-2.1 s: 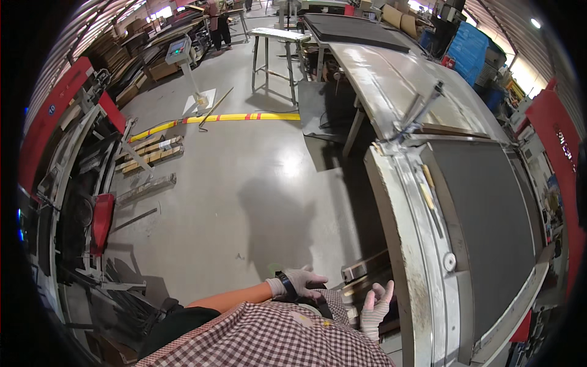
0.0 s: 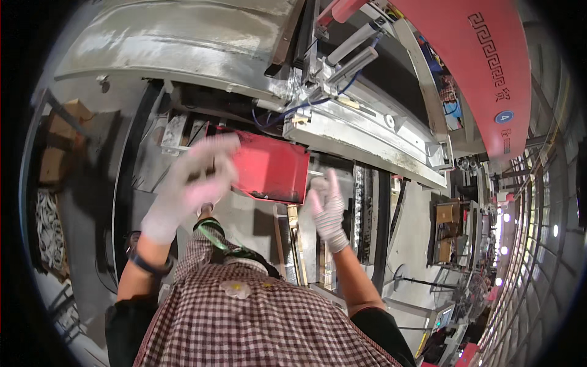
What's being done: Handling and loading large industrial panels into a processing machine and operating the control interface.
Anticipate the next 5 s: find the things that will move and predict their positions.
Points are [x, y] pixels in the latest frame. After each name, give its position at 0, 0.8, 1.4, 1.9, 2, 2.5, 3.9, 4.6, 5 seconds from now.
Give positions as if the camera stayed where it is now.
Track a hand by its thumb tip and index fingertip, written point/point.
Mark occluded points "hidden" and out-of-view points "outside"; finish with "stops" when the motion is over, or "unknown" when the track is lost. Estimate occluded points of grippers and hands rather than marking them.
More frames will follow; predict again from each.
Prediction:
bunch of dark foam strips: hidden [300, 28] [297, 32] [298, 22] [302, 24] [310, 26] outside outside [267, 3]
long brown metal bar: [288, 32] [273, 9] outside outside outside outside outside outside [310, 2]
left hand: [230, 193]/[225, 162] [251, 53]/[249, 33] [290, 44]/[282, 52] [305, 35]/[292, 44] [303, 39]/[285, 49] [306, 44]/[304, 44] [219, 49]/[215, 55] [307, 19]/[298, 15] [256, 40]/[246, 43]
right hand: [313, 191]/[328, 169] [337, 64]/[335, 73] [333, 66]/[336, 78] [330, 64]/[333, 75] [329, 64]/[331, 74] [337, 66]/[339, 75] [333, 73]/[337, 80] stops

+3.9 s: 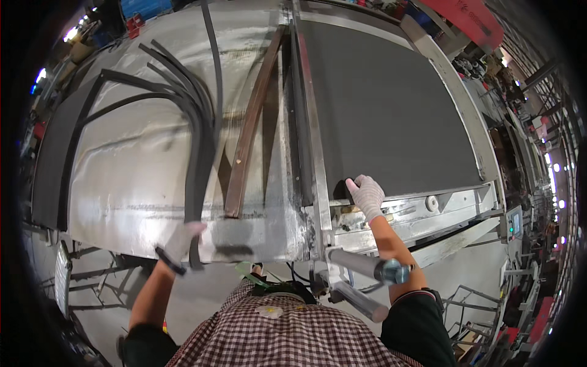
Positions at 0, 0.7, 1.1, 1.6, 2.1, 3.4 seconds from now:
bunch of dark foam strips: [200, 133] [259, 61] [229, 112] [151, 260] [115, 281] hidden
long brown metal bar: [254, 112] [285, 81] [273, 102] [273, 102] [273, 102] hidden
left hand: [203, 227]/[203, 234] [288, 105]/[277, 99] [241, 172]/[234, 173] [189, 346]/[181, 348] [164, 342]/[167, 346] [351, 344]/[350, 338]
right hand: [349, 181]/[356, 185] [347, 188]/[354, 192] [346, 184]/[355, 192] [386, 258]/[386, 251] [324, 362]/[323, 361] outside

